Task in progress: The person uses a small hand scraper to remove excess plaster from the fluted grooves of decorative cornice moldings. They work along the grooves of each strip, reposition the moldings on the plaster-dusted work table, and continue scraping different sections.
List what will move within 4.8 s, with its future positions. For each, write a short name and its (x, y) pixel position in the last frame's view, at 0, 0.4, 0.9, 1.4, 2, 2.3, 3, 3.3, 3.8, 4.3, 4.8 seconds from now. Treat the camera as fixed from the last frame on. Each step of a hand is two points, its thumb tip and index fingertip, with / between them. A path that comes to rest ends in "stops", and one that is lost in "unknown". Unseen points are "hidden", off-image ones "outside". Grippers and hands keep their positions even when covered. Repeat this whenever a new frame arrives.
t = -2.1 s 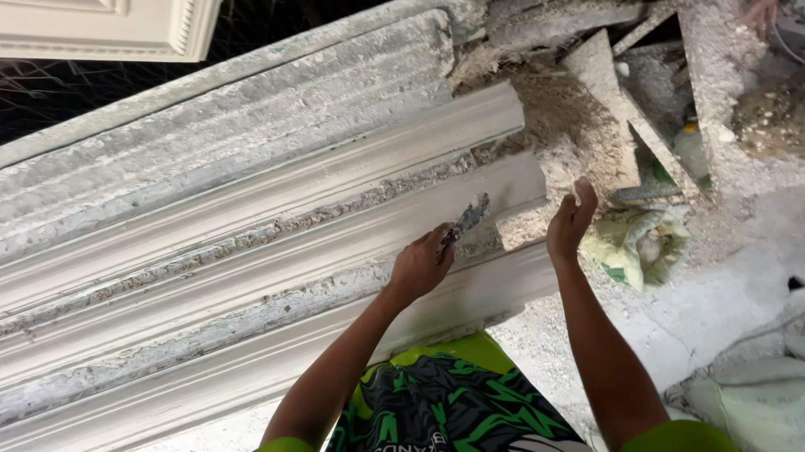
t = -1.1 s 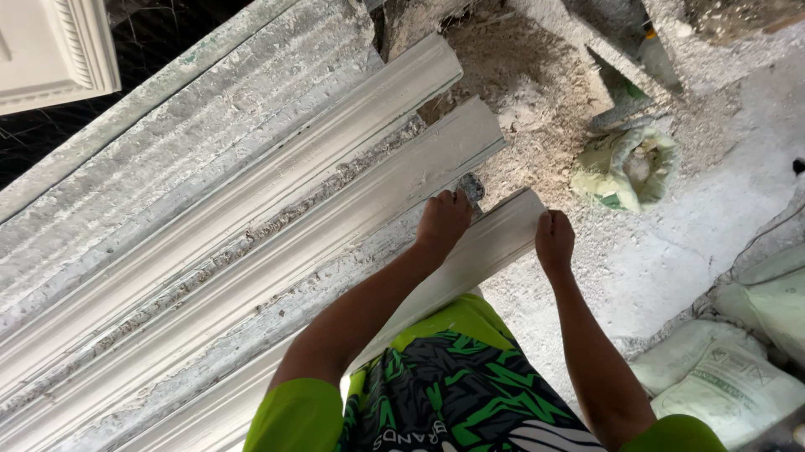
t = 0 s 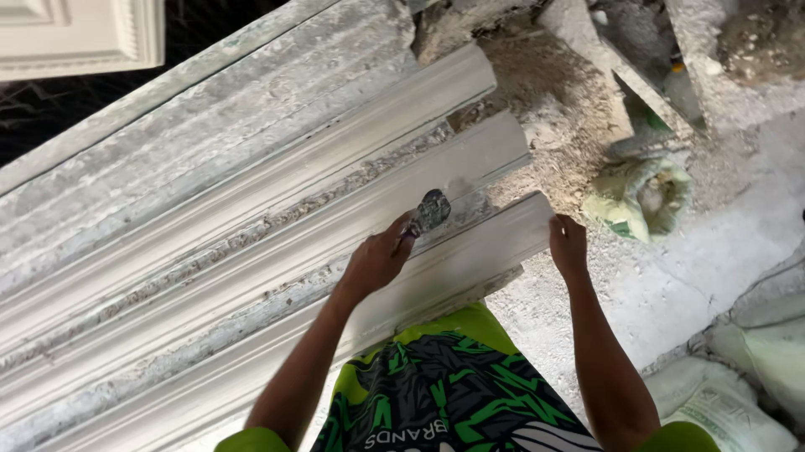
small metal hand scraper with purple handle: (423, 218) (366, 261) (265, 363) outside (148, 433) (148, 417) (24, 441) (10, 431) outside outside outside
long white fluted cornice molding: (283, 358) (237, 292) (237, 292) (237, 292) (237, 292) (237, 292) (159, 385) (136, 383) (162, 381) (221, 403) (221, 403)
left hand: (407, 242)/(407, 216) (375, 286)/(362, 275) (270, 377)/(285, 366) outside outside outside outside outside outside outside outside
right hand: (550, 211)/(546, 213) (538, 173)/(551, 149) (331, 282)/(331, 269) outside/(210, 436) (152, 443)/(165, 418) (145, 430)/(160, 414) outside/(33, 435) (10, 445)/(8, 421) outside outside outside

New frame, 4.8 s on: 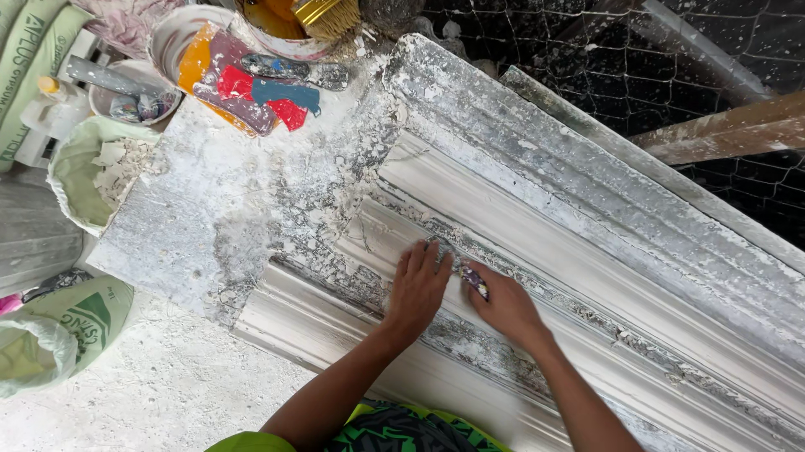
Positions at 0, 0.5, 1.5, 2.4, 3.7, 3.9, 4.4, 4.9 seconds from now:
small metal hand scraper with purple handle: (464, 270) (430, 252) (407, 244) (445, 241) (571, 318) (647, 353) (621, 333) (760, 420)
left hand: (439, 274)/(446, 252) (396, 251)/(406, 234) (416, 254)/(417, 242) (447, 253)/(443, 246) (576, 328)/(585, 315) (654, 363)/(654, 351) (617, 349)/(621, 332) (764, 429)/(760, 415)
right hand: (467, 288)/(466, 262) (437, 265)/(429, 243) (412, 303)/(416, 265) (554, 377)/(582, 364) (545, 395)/(567, 388) (527, 394)/(553, 381) outside outside/(707, 448)

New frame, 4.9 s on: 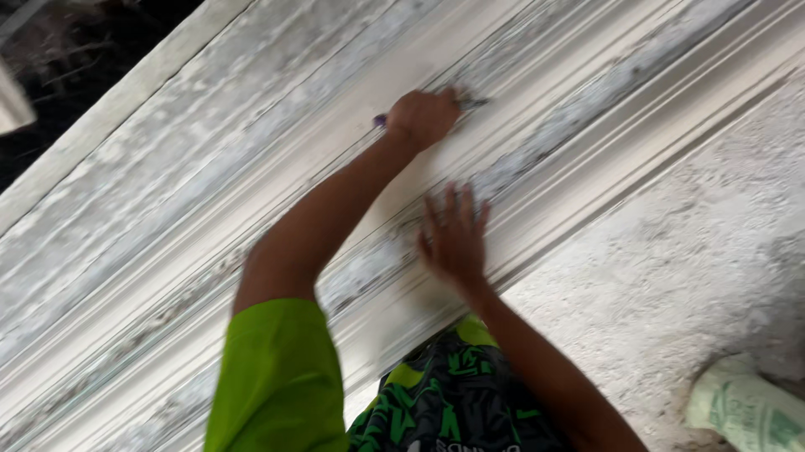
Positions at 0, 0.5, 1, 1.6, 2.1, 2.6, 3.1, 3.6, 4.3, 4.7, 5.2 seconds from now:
small metal hand scraper with purple handle: (440, 109) (500, 76) (513, 63) (587, 6) (592, 5) outside outside outside outside (587, 120) (474, 320)
left hand: (447, 112)/(439, 103) (514, 75)/(501, 69) (525, 67)/(523, 49) (601, 5)/outside (600, 6)/outside outside outside outside outside (609, 134)/(581, 124) (489, 331)/(473, 318)
right hand: (418, 231)/(427, 196) (595, 138)/(608, 103) outside outside outside outside outside outside outside outside (511, 205)/(496, 193)

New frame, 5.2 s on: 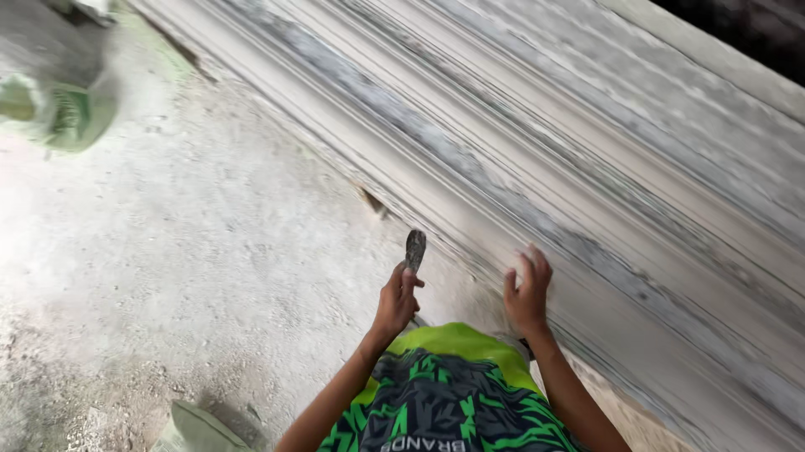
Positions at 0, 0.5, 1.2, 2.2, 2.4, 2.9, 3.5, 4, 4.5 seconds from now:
small metal hand scraper with purple handle: (411, 260) (315, 255) (233, 108) (247, 5) (249, 7) outside outside outside (216, 28)
left hand: (408, 270)/(409, 262) (319, 263)/(311, 258) (243, 121)/(245, 116) (263, 13)/(249, 16) (255, 5)/(238, 7) (242, 2)/(233, 9) outside outside (215, 37)/(216, 39)
right hand: (510, 270)/(518, 253) (388, 218)/(385, 200) (323, 54)/(323, 33) (313, 45)/(317, 34) (313, 46)/(317, 36) (312, 47)/(315, 35) (313, 49)/(317, 38) (312, 48)/(317, 35) (317, 46)/(322, 30)

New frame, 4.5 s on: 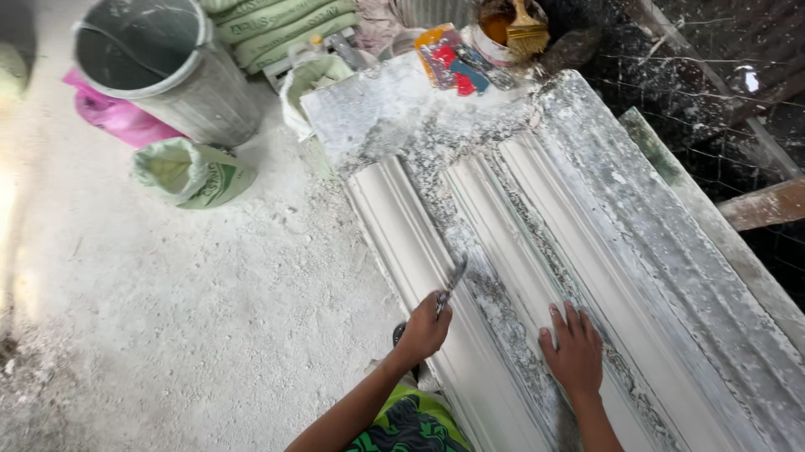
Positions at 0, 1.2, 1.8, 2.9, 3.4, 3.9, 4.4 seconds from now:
small metal hand scraper with purple handle: (450, 286) (456, 250) (470, 228) (473, 239) (495, 280) (507, 300) (505, 303)
left hand: (448, 303)/(443, 291) (431, 254)/(445, 245) (447, 221)/(458, 224) (449, 238)/(465, 241) (472, 269)/(486, 274) (483, 292)/(495, 297) (478, 303)/(495, 305)
right hand: (544, 330)/(553, 307) (532, 408)/(544, 404) (526, 396)/(558, 402) (523, 400)/(547, 403) (522, 399)/(546, 401) (520, 401)/(545, 401) (516, 404)/(539, 404)

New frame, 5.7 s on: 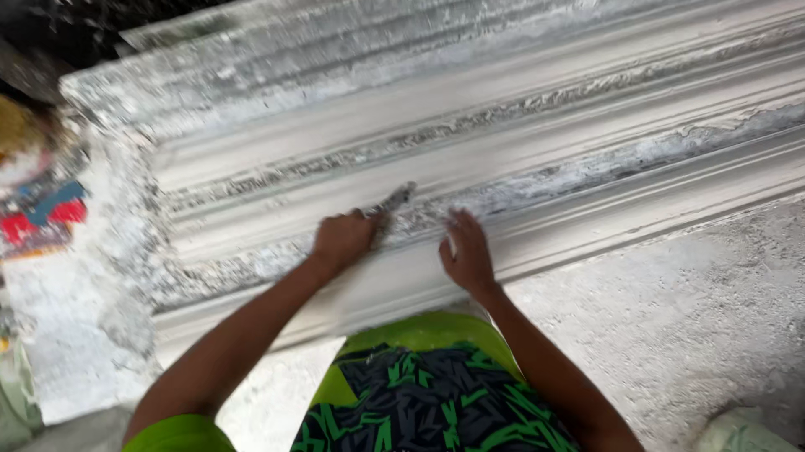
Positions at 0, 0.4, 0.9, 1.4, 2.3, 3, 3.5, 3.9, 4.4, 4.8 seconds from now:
small metal hand scraper with purple handle: (389, 205) (386, 209) (418, 203) (459, 190) (503, 178) (515, 173) (544, 165) (559, 159) (619, 142) (641, 136)
left hand: (377, 228)/(383, 216) (379, 231)/(384, 215) (408, 225)/(416, 209) (441, 214)/(453, 200) (487, 203)/(493, 191) (497, 199)/(506, 184) (533, 188)/(536, 176) (552, 179)/(548, 168) (603, 163)/(606, 152) (621, 163)/(628, 149)
right hand: (442, 240)/(443, 220) (549, 192)/(559, 164) (549, 193)/(559, 163) (553, 192)/(565, 161) (550, 191)/(566, 159) (545, 194)/(568, 167) (649, 159)/(676, 133) (680, 151)/(699, 123) (692, 144)/(710, 115) (677, 152)/(699, 127)

